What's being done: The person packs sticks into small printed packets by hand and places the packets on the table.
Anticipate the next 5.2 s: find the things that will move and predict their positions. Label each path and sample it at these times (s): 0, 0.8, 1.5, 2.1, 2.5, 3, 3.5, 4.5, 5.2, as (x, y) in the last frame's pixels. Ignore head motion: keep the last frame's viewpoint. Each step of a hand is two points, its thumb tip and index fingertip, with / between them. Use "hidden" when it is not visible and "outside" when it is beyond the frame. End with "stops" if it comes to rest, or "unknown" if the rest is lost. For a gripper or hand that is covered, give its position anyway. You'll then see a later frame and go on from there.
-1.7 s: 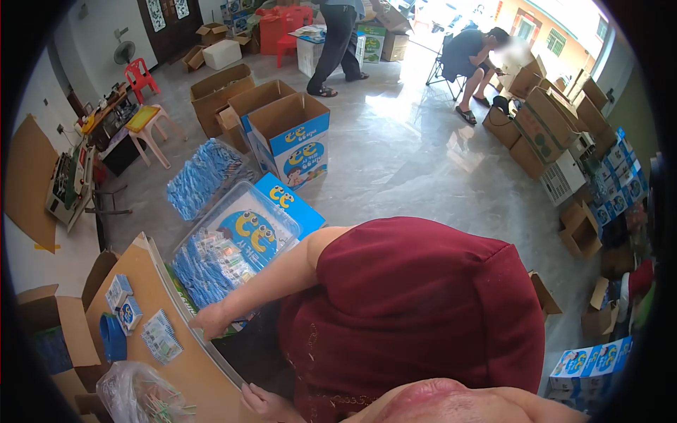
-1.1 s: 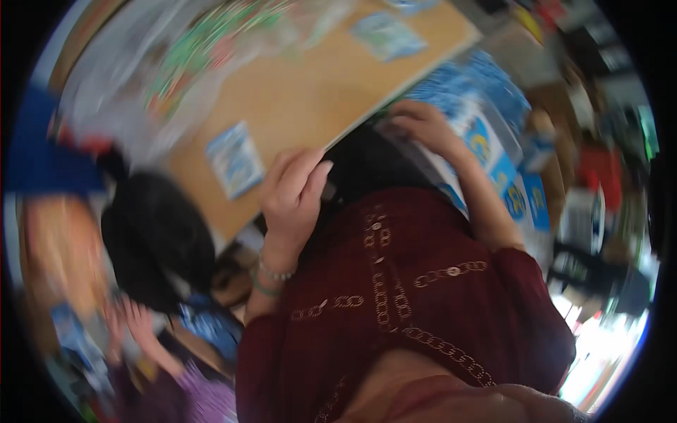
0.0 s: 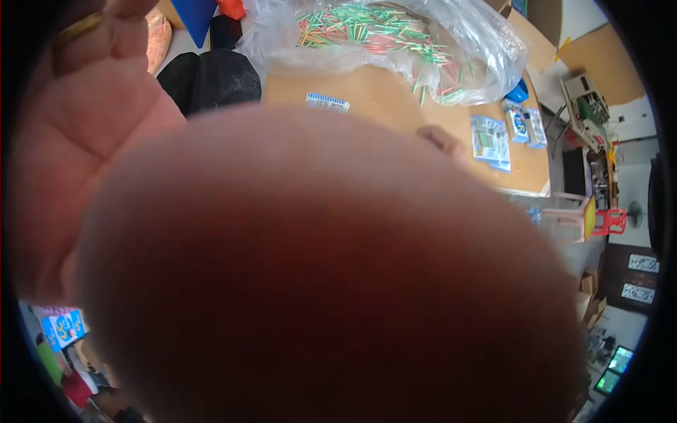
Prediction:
bunch of colored sticks: hidden hidden (381, 108) (380, 106) (379, 104) (378, 102) (423, 112) stops
left hand: (436, 111)/(414, 15) (314, 130)/(314, 116) (391, 112)/(389, 92) (436, 146)/(436, 127) unknown
right hand: (423, 139)/(420, 134) (440, 30)/(439, 17) (389, 122)/(391, 114) (380, 121)/(384, 112) unknown

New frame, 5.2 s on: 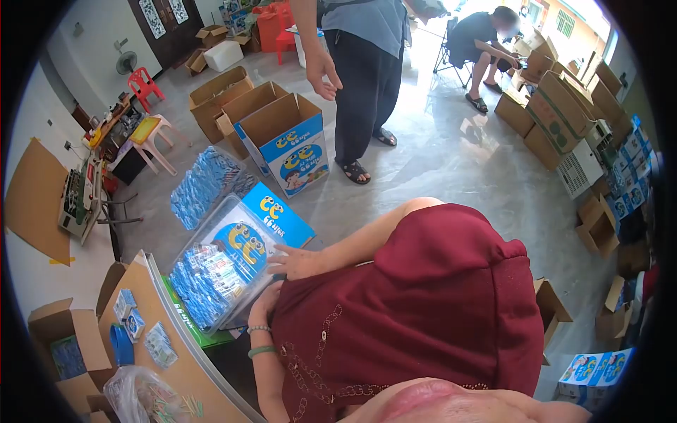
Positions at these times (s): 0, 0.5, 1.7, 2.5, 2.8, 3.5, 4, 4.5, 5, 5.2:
left hand: (287, 287)/(291, 285) (284, 288)/(288, 286) (278, 295)/(285, 282) (283, 290)/(287, 284) (282, 288)/(284, 284) (276, 290)/(277, 284) (275, 291)/(278, 287) (280, 291)/(284, 283) (279, 293)/(283, 280) (278, 293)/(280, 279)
right hand: (291, 282)/(279, 277) (296, 285)/(287, 282) (280, 288)/(274, 289) (298, 282)/(302, 280) (289, 287)/(290, 283) (284, 281)/(283, 274) (277, 283)/(274, 273) (289, 282)/(282, 274) (290, 275)/(283, 263) (286, 277)/(277, 266)

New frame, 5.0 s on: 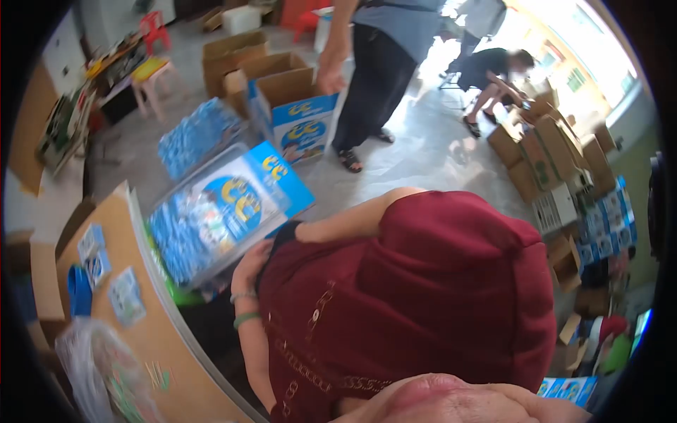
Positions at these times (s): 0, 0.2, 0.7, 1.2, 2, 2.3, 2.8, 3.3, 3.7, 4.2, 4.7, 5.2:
left hand: (272, 256)/(277, 243) (270, 255)/(274, 241) (277, 247)/(285, 242) (272, 254)/(284, 248) (291, 257)/(292, 251) (300, 266)/(299, 260) (285, 263)/(282, 255) (229, 295)/(223, 282) (228, 353)/(219, 341) (198, 339)/(193, 330) (184, 318)/(183, 313) (187, 310)/(185, 312)
right hand: (285, 239)/(277, 226) (282, 240)/(273, 228) (289, 254)/(274, 247) (321, 253)/(306, 252) (352, 79)/(344, 80) (346, 65)/(338, 65) (324, 189)/(326, 191) (354, 249)/(359, 249) (335, 236)/(335, 237) (291, 188)/(294, 185) (292, 188)/(292, 189) (294, 189)/(296, 192)

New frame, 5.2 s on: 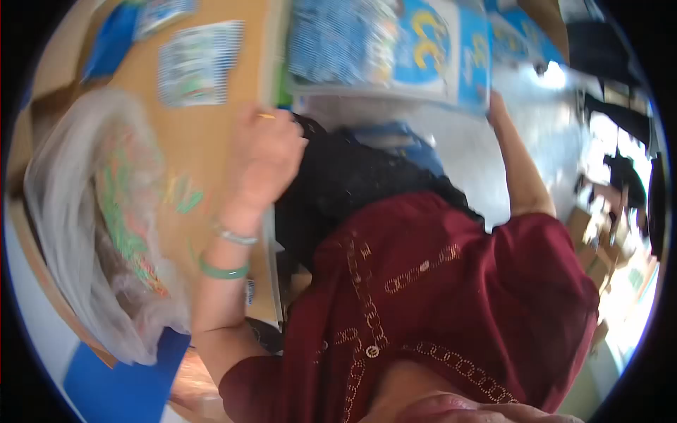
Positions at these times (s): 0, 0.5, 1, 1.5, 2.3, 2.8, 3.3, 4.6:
crumpled white paper: (430, 144) (430, 144) hidden hidden (417, 137) (452, 161) (473, 177) hidden
left hand: (299, 138)/(295, 139) (308, 144)/(304, 130) (290, 140)/(285, 126) (288, 140)/(285, 127) (349, 175)/(347, 171) (345, 260)/(342, 258) (361, 224)/(359, 222) (406, 207)/(406, 202)
right hand: (476, 85)/(471, 85) (459, 128)/(453, 130) (422, 146)/(420, 146) (418, 154)/(416, 150) (423, 147)/(415, 139) (456, 157)/(452, 158) (479, 174)/(478, 173) (479, 222)/(475, 217)

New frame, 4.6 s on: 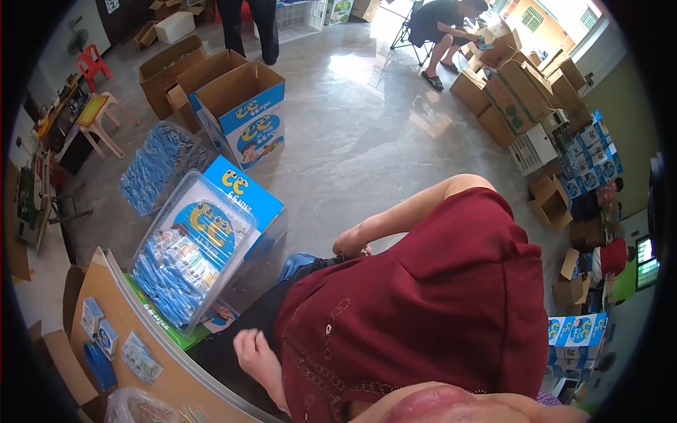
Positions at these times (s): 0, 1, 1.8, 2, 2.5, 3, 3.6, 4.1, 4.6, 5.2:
left hand: (262, 336)/(257, 334) (326, 268)/(320, 263) (330, 256)/(332, 254) (329, 256)/(331, 254) (313, 275)/(315, 266) (304, 269)/(303, 260) (269, 309)/(267, 304) (282, 408)/(272, 410) outside (318, 409)/(314, 414)
right hand: (349, 261)/(348, 260) (327, 272)/(327, 272) (322, 273)/(318, 271) (320, 273)/(317, 271) (340, 273)/(335, 272) (340, 269)/(335, 268) (312, 249)/(312, 247) (202, 399)/(193, 410) (195, 418)/outside (194, 419)/(188, 419)

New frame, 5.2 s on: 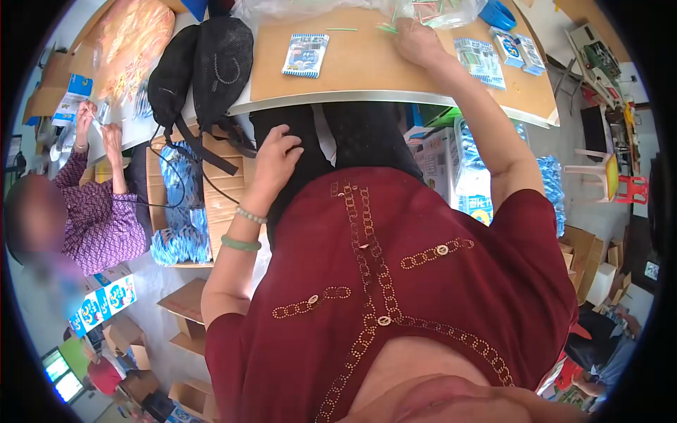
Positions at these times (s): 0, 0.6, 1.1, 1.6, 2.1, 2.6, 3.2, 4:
bunch of colored sticks: (389, 26) (387, 32) (382, 38) (377, 44) (366, 19) (371, 26) (358, 33) outside
small blue and white printed packet: (306, 55) (306, 55) (306, 55) (307, 55) (282, 34) (317, 46) (325, 45) (330, 42)
left hand: (298, 151)/(297, 142) (353, 45)/(351, 34) (376, 35)/(371, 17) (305, 52)/(289, 54) (272, 30)/(272, 35) (318, 31)/(324, 30) (323, 38)/(326, 39) (328, 49)/(319, 55)
right hand: (400, 36)/(402, 29) (382, 42)/(376, 39) (375, 42)/(376, 35) (368, 42)/(369, 38) (355, 17)/(355, 19) (356, 28)/(354, 28) (338, 33)/(341, 41) outside

